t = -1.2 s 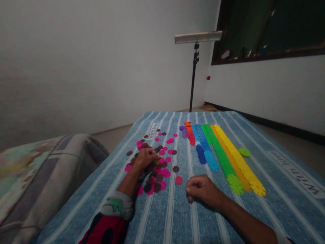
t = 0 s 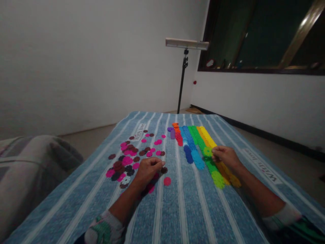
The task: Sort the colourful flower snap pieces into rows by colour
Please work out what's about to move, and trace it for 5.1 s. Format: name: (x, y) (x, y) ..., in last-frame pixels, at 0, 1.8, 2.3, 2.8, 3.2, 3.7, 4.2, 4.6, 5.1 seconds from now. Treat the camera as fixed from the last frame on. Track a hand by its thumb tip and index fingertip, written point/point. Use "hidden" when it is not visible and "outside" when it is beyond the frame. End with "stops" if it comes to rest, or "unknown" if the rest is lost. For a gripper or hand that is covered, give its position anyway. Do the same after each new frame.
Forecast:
right hand: (211, 152)/(212, 153) (182, 179)/(182, 184) (183, 180)/(182, 184) (183, 182)/(181, 186) (183, 183)/(181, 186) stops

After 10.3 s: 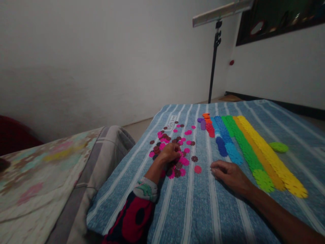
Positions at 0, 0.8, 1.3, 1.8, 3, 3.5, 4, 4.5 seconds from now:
left hand: (178, 155)/(179, 155) (177, 156)/(178, 157) (184, 148)/(187, 149) (184, 150)/(186, 149) (186, 149)/(187, 149) (186, 144)/(188, 140) (185, 147)/(189, 145) (188, 145)/(187, 143)

